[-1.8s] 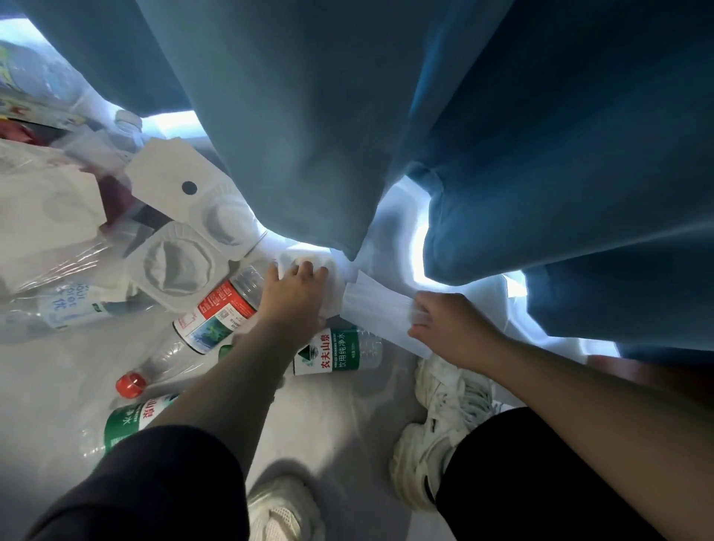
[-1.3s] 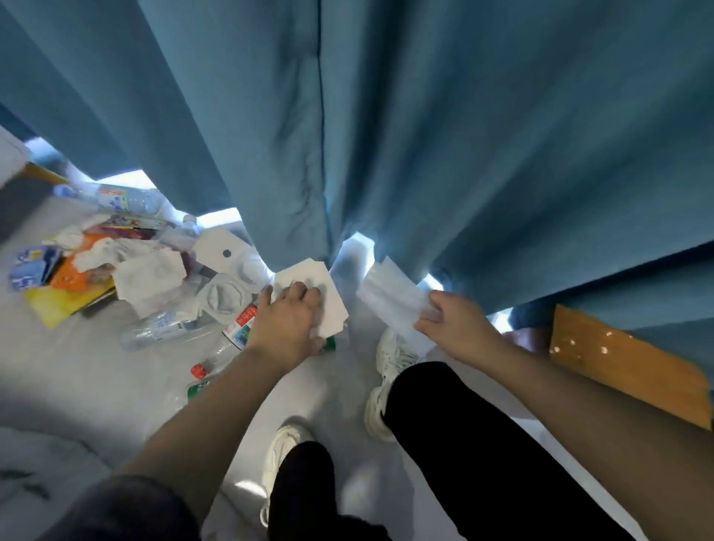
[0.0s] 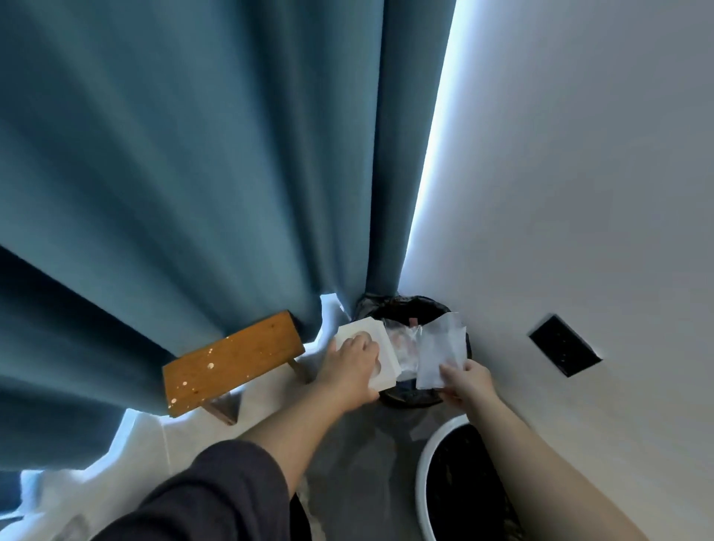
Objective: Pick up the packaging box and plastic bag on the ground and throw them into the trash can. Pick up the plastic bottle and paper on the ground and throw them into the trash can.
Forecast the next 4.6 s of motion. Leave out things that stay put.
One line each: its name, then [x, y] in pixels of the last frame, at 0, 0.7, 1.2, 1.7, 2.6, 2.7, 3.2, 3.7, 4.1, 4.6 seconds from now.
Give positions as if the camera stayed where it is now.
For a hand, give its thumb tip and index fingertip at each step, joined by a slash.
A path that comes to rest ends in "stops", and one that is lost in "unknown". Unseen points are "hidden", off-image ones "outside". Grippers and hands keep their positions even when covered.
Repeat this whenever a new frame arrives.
white cardboard packaging box: [368, 352] [394, 346] stops
small translucent plastic bag: [441, 350] [423, 345] stops
left hand: [376, 389]/[372, 350] [362, 378]/[361, 323] [127, 409]/[113, 371] outside outside outside outside outside outside outside
right hand: [443, 370]/[447, 374] [408, 363]/[424, 329] [164, 413]/[161, 368] outside outside outside outside outside outside outside

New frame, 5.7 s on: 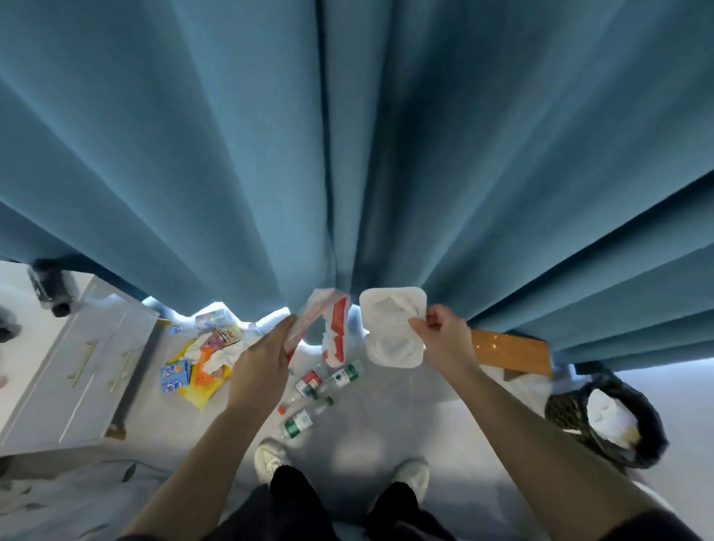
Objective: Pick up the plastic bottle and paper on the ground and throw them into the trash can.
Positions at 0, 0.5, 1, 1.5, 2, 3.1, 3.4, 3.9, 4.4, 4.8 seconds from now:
red and white plastic wrapper: [326, 318] [501, 325] [606, 326] outside [706, 419] [624, 413] [601, 417] stops
white molded plastic tray: [393, 326] [551, 343] [675, 368] outside outside [629, 433] [604, 433] [639, 436] stops
left hand: [281, 344]/[291, 314] [455, 340]/[463, 318] [570, 318]/[583, 304] [699, 362]/outside [683, 393]/[691, 390] [616, 427]/[625, 409] [595, 428]/[600, 412] [685, 418]/[689, 394] outside/[700, 375] [610, 437]/[561, 397]
right hand: [413, 316]/[418, 315] [578, 340]/[579, 344] [706, 375]/[705, 385] outside outside [619, 435]/[634, 423] [597, 431]/[608, 423] [677, 440]/[694, 426] outside [634, 423]/[625, 373]

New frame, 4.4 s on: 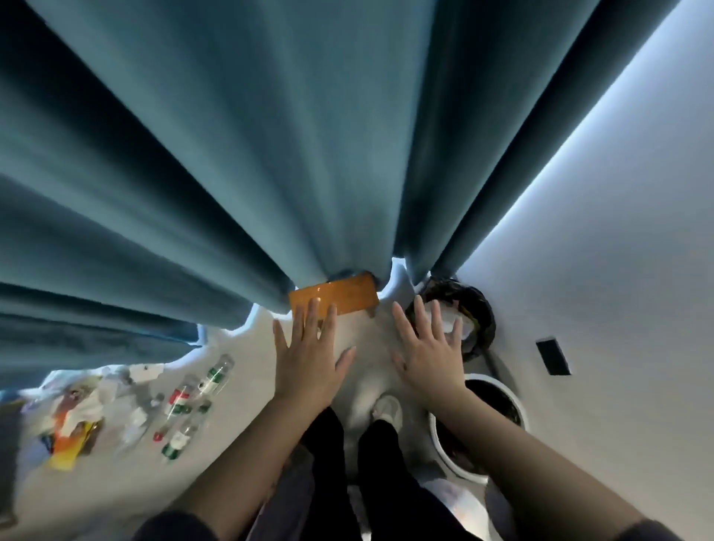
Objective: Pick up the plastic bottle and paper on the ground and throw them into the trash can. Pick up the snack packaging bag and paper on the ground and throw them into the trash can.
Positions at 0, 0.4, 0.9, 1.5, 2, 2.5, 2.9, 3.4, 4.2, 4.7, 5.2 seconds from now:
large clear plastic bag: [121, 399] [121, 399] [121, 399] [121, 399] [121, 399] [121, 399] [121, 399] [122, 396] [125, 398] [119, 399] [30, 417]
white card with a hole: [146, 371] [146, 371] [146, 371] [146, 371] [146, 371] [146, 371] [146, 371] [145, 369] [154, 370] [155, 379] [68, 391]
left hand: [353, 341]/[329, 301] [184, 424]/[141, 401] outside outside outside outside [82, 423]/[60, 407] [122, 407]/[97, 386] [110, 407]/[106, 402] [103, 410]/[99, 405] outside
right hand: [390, 343]/[398, 301] [238, 390]/[226, 340] outside outside outside [38, 428]/[41, 392] [117, 406]/[117, 377] [148, 383]/[140, 358] [153, 380]/[148, 360] [151, 375]/[151, 364] [63, 381]/[66, 379]

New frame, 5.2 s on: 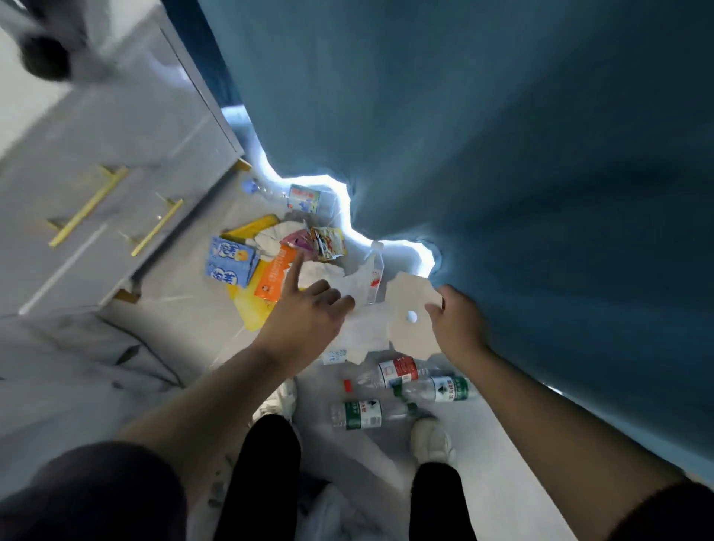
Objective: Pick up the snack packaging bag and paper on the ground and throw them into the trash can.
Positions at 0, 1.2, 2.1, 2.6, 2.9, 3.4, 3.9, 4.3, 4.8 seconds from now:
large clear plastic bag: [360, 312] hidden hidden outside outside outside outside stops
white card with a hole: [412, 316] hidden outside outside outside outside outside outside outside

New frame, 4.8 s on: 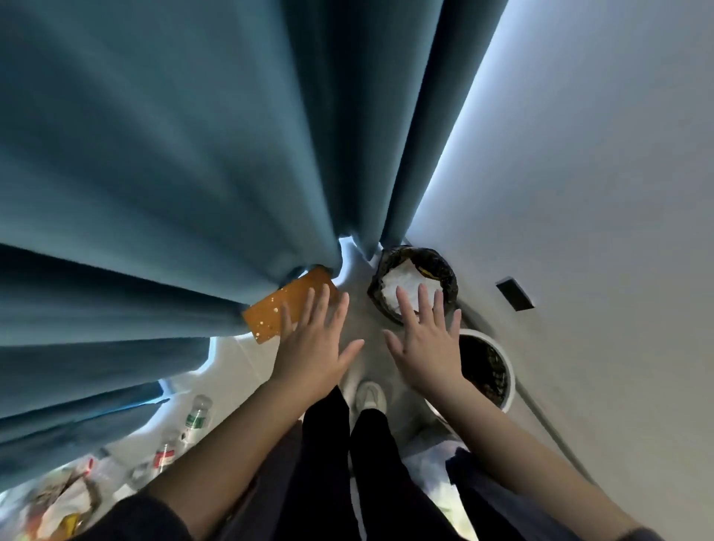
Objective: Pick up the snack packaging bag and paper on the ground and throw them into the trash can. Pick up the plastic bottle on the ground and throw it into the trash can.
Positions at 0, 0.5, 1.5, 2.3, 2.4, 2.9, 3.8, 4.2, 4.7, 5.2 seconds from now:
orange snack bag with white tissue: [58, 508] [58, 508] [58, 508] [58, 508] [58, 508] [58, 508] [65, 535] outside [66, 529] outside
small white paper piece: hidden [124, 497] [124, 497] [124, 497] [124, 497] [124, 497] [119, 501] [76, 515] [50, 518] [21, 535]
left hand: [362, 334]/[343, 286] [165, 482]/[109, 461] outside outside outside outside [58, 534]/[60, 529] outside outside outside
right hand: [384, 327]/[401, 285] [209, 450]/[204, 381] outside outside outside [84, 540]/[62, 527] [112, 499]/[111, 495] [71, 513]/[70, 510] [47, 516]/[45, 515] [18, 531]/[15, 530]

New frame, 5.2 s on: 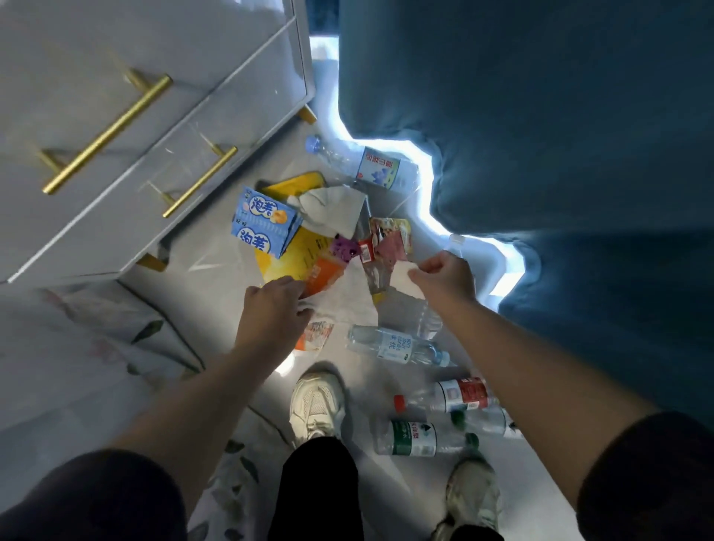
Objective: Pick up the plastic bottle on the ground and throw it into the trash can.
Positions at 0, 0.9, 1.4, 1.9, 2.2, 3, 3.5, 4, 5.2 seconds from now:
orange snack bag with white tissue: [332, 299] hidden hidden hidden hidden outside outside outside outside
small white paper piece: [407, 279] hidden hidden hidden hidden outside outside outside hidden
pink snack wrapper: [389, 250] hidden hidden hidden hidden outside outside outside outside

